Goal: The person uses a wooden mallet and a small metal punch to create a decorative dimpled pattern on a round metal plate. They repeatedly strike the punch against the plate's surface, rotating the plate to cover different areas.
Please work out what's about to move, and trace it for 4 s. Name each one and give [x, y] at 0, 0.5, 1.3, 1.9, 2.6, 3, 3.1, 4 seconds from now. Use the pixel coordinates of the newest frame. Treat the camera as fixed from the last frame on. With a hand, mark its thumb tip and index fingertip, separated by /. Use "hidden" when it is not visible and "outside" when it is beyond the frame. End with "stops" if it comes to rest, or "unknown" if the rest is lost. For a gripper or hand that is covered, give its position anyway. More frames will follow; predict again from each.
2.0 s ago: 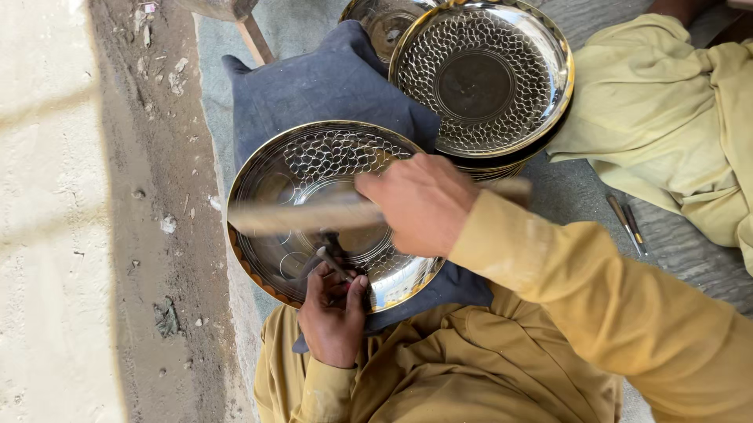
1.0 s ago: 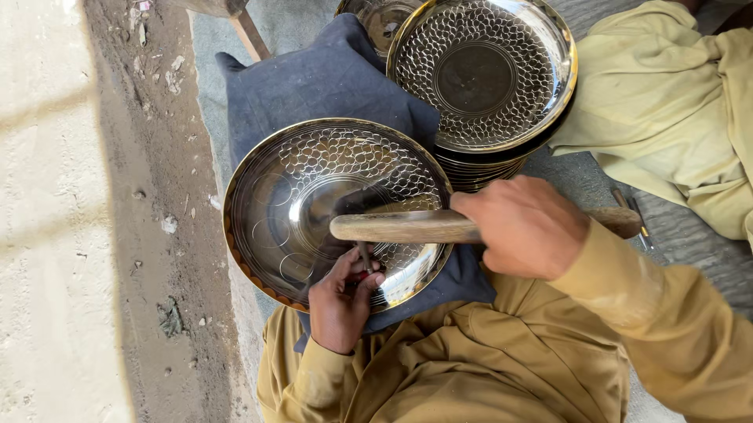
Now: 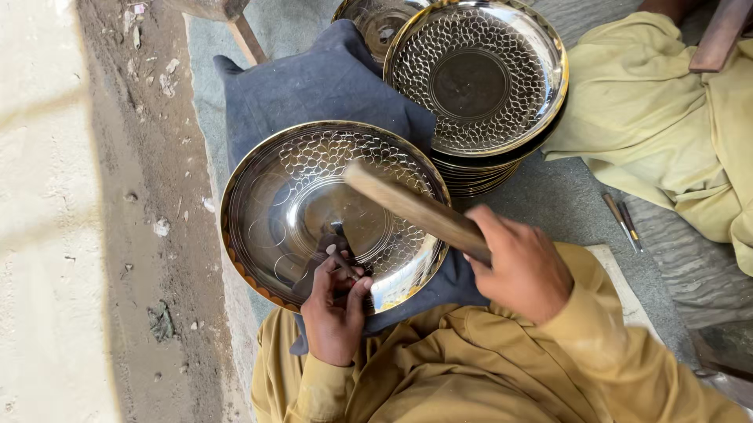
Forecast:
wooden mallet stick: [441, 223] [409, 202] [446, 216] [414, 194] [414, 191] [463, 205] [460, 220] [467, 218]
small metal punch: [342, 262] [330, 273] [366, 252] [338, 261] [341, 267] [365, 248] [381, 246] [390, 247]
left hand: [366, 282]/[343, 255] [366, 279]/[336, 270] [380, 275]/[367, 246] [372, 272]/[345, 259] [374, 271]/[346, 265] [387, 267]/[369, 241] [393, 268]/[383, 236] [399, 272]/[388, 237]
right hand: [467, 256]/[470, 222] [400, 209]/[395, 196] [497, 247]/[464, 204] [415, 208]/[407, 196] [383, 218]/[388, 209] [485, 222]/[457, 194] [504, 241]/[470, 196] [496, 255]/[499, 220]

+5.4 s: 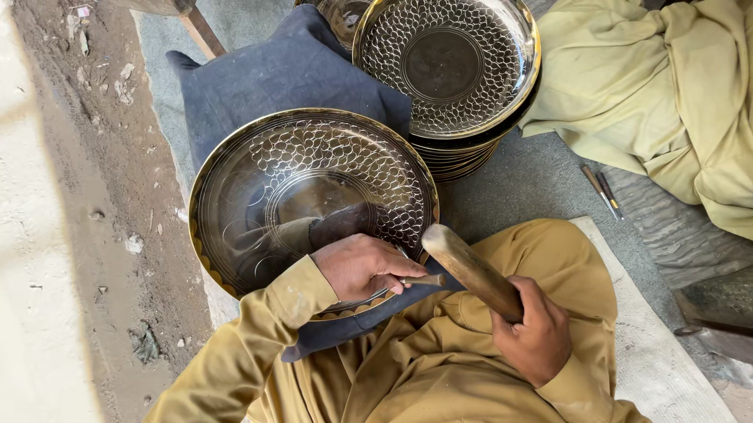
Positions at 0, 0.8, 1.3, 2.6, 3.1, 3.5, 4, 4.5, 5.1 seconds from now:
wooden mallet stick: [485, 282] [483, 260] [473, 215] [469, 248] [433, 196] [425, 194] [385, 204] [385, 183] [448, 221]
small metal punch: [419, 280] [378, 242] [378, 235] [397, 239] [307, 257] [321, 256] [317, 260] [321, 254] [356, 242]
round gold-rimmed metal plate: [313, 214] [313, 214] [313, 214] [313, 214] [334, 204] [328, 204] stops
left hand: [399, 289]/[427, 275] [383, 267]/[388, 231] [388, 260]/[378, 224] [385, 256]/[391, 230] [331, 273]/[312, 251] [345, 269]/[326, 251] [346, 270]/[322, 258] [350, 265]/[323, 253] [361, 265]/[353, 229]
right hand: [496, 299]/[510, 281] [488, 297]/[499, 276] [520, 242]/[499, 204] [504, 279]/[500, 241] [428, 240]/[447, 211] [438, 242]/[453, 199] [403, 202]/[376, 183] [377, 186]/[363, 160] [487, 237]/[456, 205]

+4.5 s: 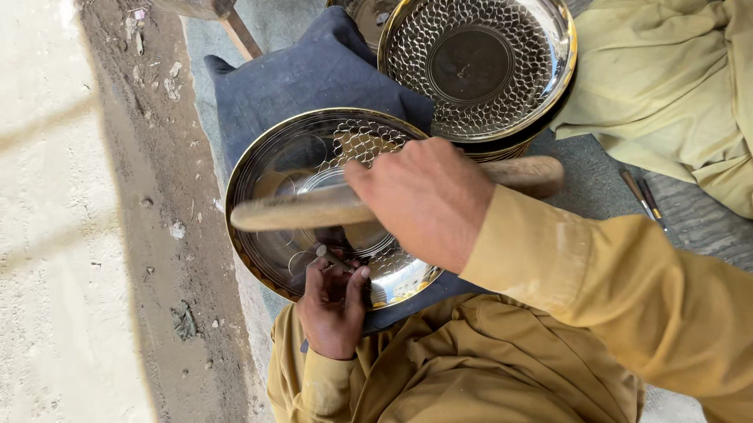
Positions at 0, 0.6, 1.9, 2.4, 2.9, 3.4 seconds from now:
wooden mallet stick: [394, 196] [462, 232] [438, 205] [470, 237] [452, 239] [436, 225]
small metal punch: [335, 261] [369, 249] [346, 253] [362, 253] stops
left hand: [363, 272]/[337, 259] [374, 272]/[367, 237] [366, 273]/[347, 243] [372, 275]/[365, 238] stops
right hand: [386, 199]/[372, 173] [503, 250]/[470, 215] [458, 219]/[437, 204] [497, 276]/[502, 239] [483, 253]/[461, 218] [465, 241]/[444, 208]

